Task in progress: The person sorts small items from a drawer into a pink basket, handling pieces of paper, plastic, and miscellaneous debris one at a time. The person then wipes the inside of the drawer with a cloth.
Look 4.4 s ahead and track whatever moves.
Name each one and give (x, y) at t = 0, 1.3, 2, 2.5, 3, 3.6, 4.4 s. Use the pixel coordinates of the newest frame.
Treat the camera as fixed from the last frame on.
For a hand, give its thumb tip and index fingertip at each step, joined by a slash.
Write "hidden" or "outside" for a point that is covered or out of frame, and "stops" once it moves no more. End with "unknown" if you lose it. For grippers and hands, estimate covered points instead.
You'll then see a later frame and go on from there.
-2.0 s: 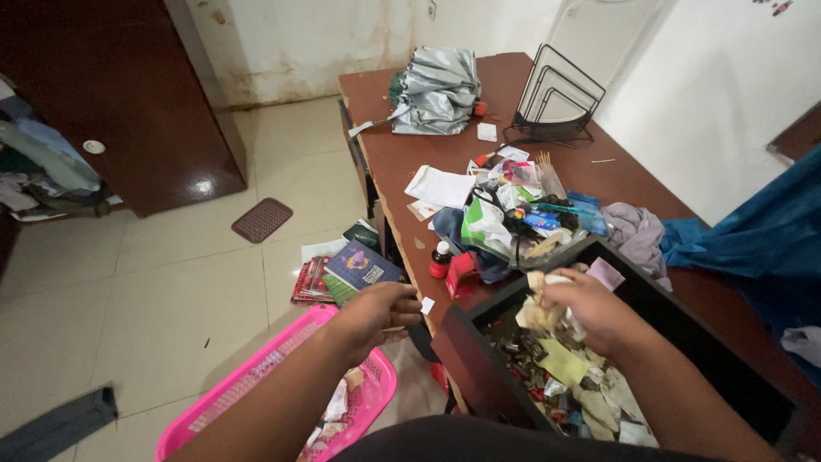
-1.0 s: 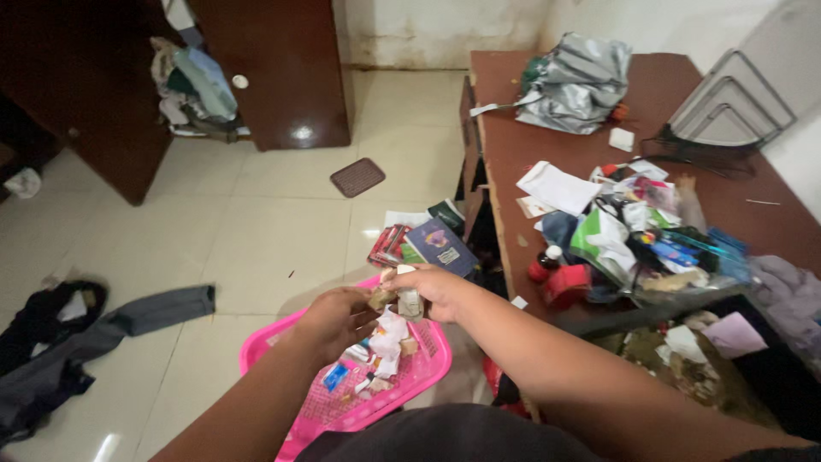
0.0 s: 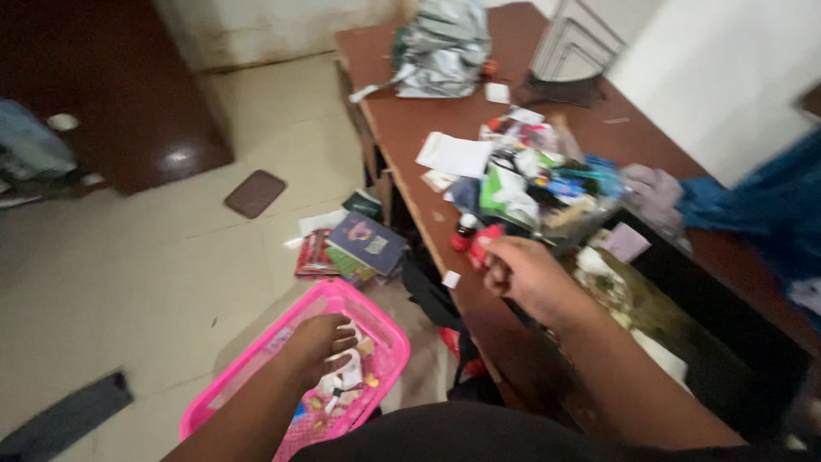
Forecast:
small stick-like bits of debris: hidden hidden hidden (585, 283) (386, 266) (323, 353) hidden
left hand: (343, 318)/(351, 321) (516, 271)/(516, 272) (497, 273)/(499, 275) (475, 255)/(475, 260) (374, 236)/(392, 244) (328, 309)/(326, 326) (527, 252)/(516, 255)
right hand: (491, 245)/(487, 263) (587, 292)/(577, 288) (532, 341)/(532, 327) (578, 270)/(580, 281) (397, 263)/(391, 272) (435, 263)/(426, 260) (572, 350)/(570, 323)

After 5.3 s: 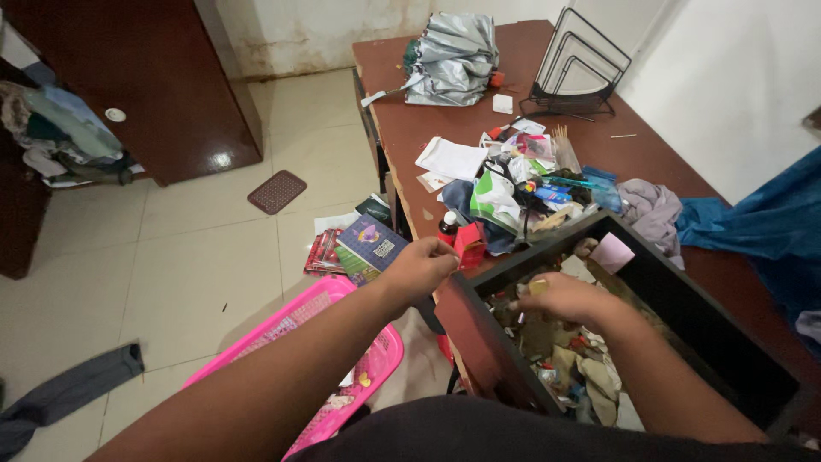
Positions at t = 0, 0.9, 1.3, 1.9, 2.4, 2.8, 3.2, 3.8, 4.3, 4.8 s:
yellow piece of paper: (538, 290) (538, 289) (545, 289) (511, 249) (539, 265) (567, 280) (579, 284) (423, 256) (327, 297) (273, 299)
left hand: (455, 260)/(456, 260) (453, 241)/(458, 247) (453, 236)/(459, 241) (494, 255)/(493, 273) (533, 291)/(524, 281) (521, 298)/(524, 292) (512, 286)/(512, 278) (427, 255)/(433, 276) (330, 300)/(346, 306) (282, 307)/(294, 312)
right hand: (520, 302)/(533, 310) (530, 239)/(527, 264) (552, 247)/(528, 268) (526, 215)/(506, 230) (559, 241)/(538, 247) (566, 262)/(554, 266) (577, 263)/(565, 269) (423, 235)/(424, 235) (333, 283)/(332, 276) (351, 290)/(345, 294)

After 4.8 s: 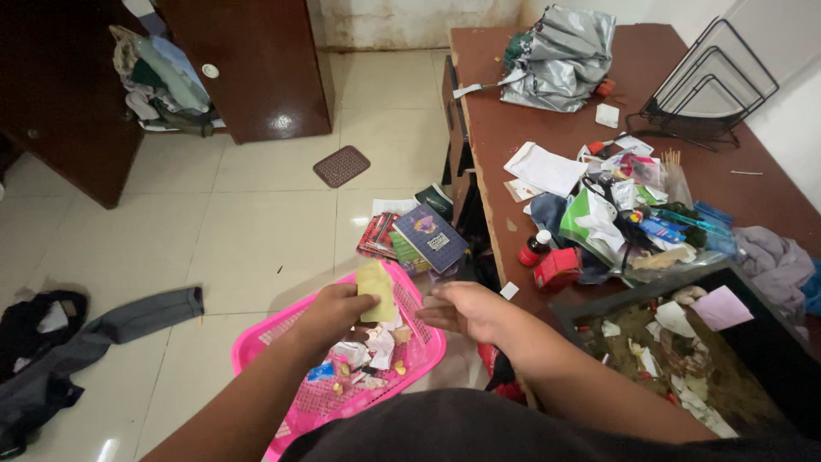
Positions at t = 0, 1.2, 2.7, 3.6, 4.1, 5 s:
yellow piece of paper: (376, 291) hidden (197, 357) stops
bunch of torn beige paper scraps: (675, 317) (675, 317) (674, 315) (700, 372) (685, 365) (695, 366)
left hand: (376, 298)/(383, 304) (384, 289)/(385, 305) (492, 321)/(489, 334) (527, 317)/(523, 329) (528, 318)/(525, 330) (682, 346)/(657, 320)
right hand: (436, 291)/(427, 294) (474, 282)/(480, 298) (662, 322)/(674, 304) (705, 376)/(696, 372) (689, 352)/(671, 353) (698, 352)/(700, 348)

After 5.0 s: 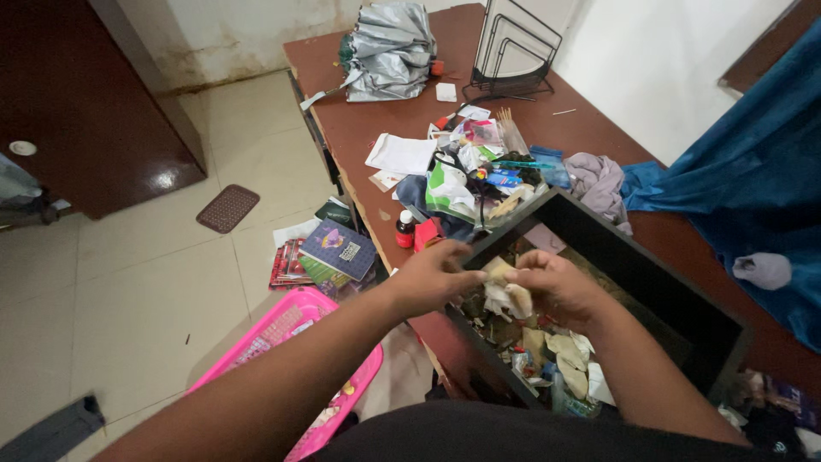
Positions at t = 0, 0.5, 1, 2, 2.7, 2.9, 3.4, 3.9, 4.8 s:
bunch of torn beige paper scraps: (504, 287) (468, 258) (281, 294) hidden hidden hidden hidden hidden hidden
left hand: (484, 275)/(471, 259) (476, 266)/(471, 238) (300, 292)/(298, 286) (321, 280)/(323, 283) (413, 267)/(414, 269) (410, 269)/(411, 270) (401, 277)/(403, 280) (395, 281)/(396, 285) (363, 264)/(369, 270)
right hand: (511, 274)/(516, 270) (473, 249)/(481, 251) (360, 234)/(359, 238) (431, 211)/(431, 213) (480, 318)/(494, 283) (465, 329)/(475, 294) (451, 327)/(456, 296) (460, 333)/(467, 309) (494, 247)/(492, 249)

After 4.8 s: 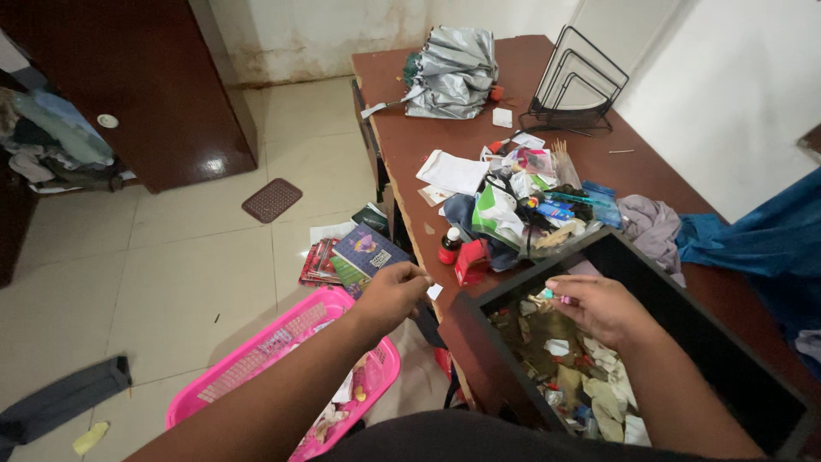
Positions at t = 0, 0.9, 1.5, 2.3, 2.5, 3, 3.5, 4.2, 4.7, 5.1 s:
handful of small trinkets and scraps: (552, 295) (531, 300) (390, 259) (368, 222) (366, 218) (356, 207) (378, 208) (407, 216) (402, 222) (390, 219)
left hand: (429, 280)/(432, 286) (414, 267)/(419, 275) (378, 234)/(407, 241) (358, 197)/(382, 201) (355, 191)/(386, 200) (354, 189)/(374, 193) (376, 191)/(395, 194) (403, 191)/(424, 198) (402, 200)/(419, 202) (385, 203)/(403, 204)
right hand: (555, 283)/(551, 284) (542, 284)/(532, 287) (388, 246)/(390, 243) (374, 195)/(381, 167) (410, 183)/(404, 178) (354, 214)/(358, 206) (374, 215)/(379, 208) (403, 196)/(408, 200) (404, 205)/(402, 193) (492, 162)/(492, 158)

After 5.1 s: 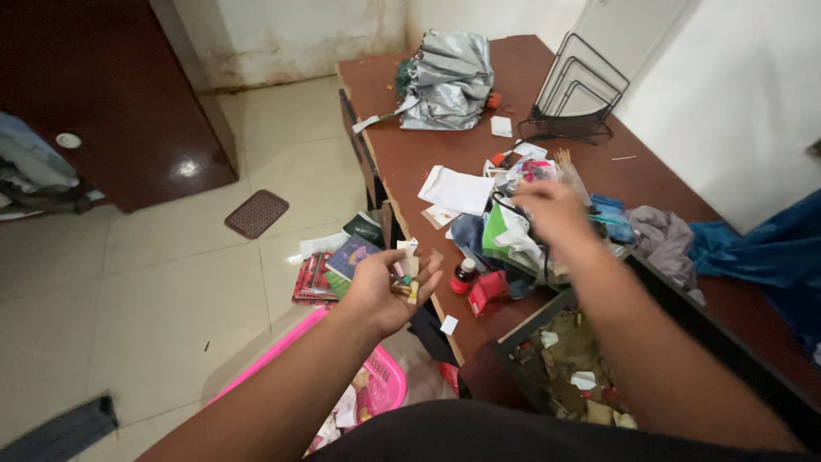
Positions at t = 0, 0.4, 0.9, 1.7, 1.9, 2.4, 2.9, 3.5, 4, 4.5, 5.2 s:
handful of small trinkets and scraps: (407, 271) (365, 270) (319, 263) (360, 263) (359, 254) (349, 251) (340, 248) (341, 257) (287, 347) (243, 392) (243, 425)
small stained white card: (439, 216) (439, 216) (421, 204) (365, 226) (367, 213) (372, 207) (390, 207) (444, 162) stops
left hand: (400, 253)/(420, 253) (358, 249)/(375, 251) (311, 245)/(327, 241) (352, 206)/(362, 216) (359, 193)/(369, 197) (344, 185)/(372, 195) (324, 196)/(350, 220) (336, 240)/(345, 247) (288, 317)/(295, 323) (235, 374)/(252, 368) (231, 407)/(248, 401)
right hand: (516, 200)/(514, 194) (503, 182)/(509, 175) (425, 221)/(433, 209) (400, 211)/(396, 201) (413, 203)/(399, 200) (407, 207)/(395, 210) (412, 209)/(405, 215) (377, 216)/(376, 231) (327, 294)/(324, 289) (239, 396)/(230, 370) (241, 414)/(243, 411)

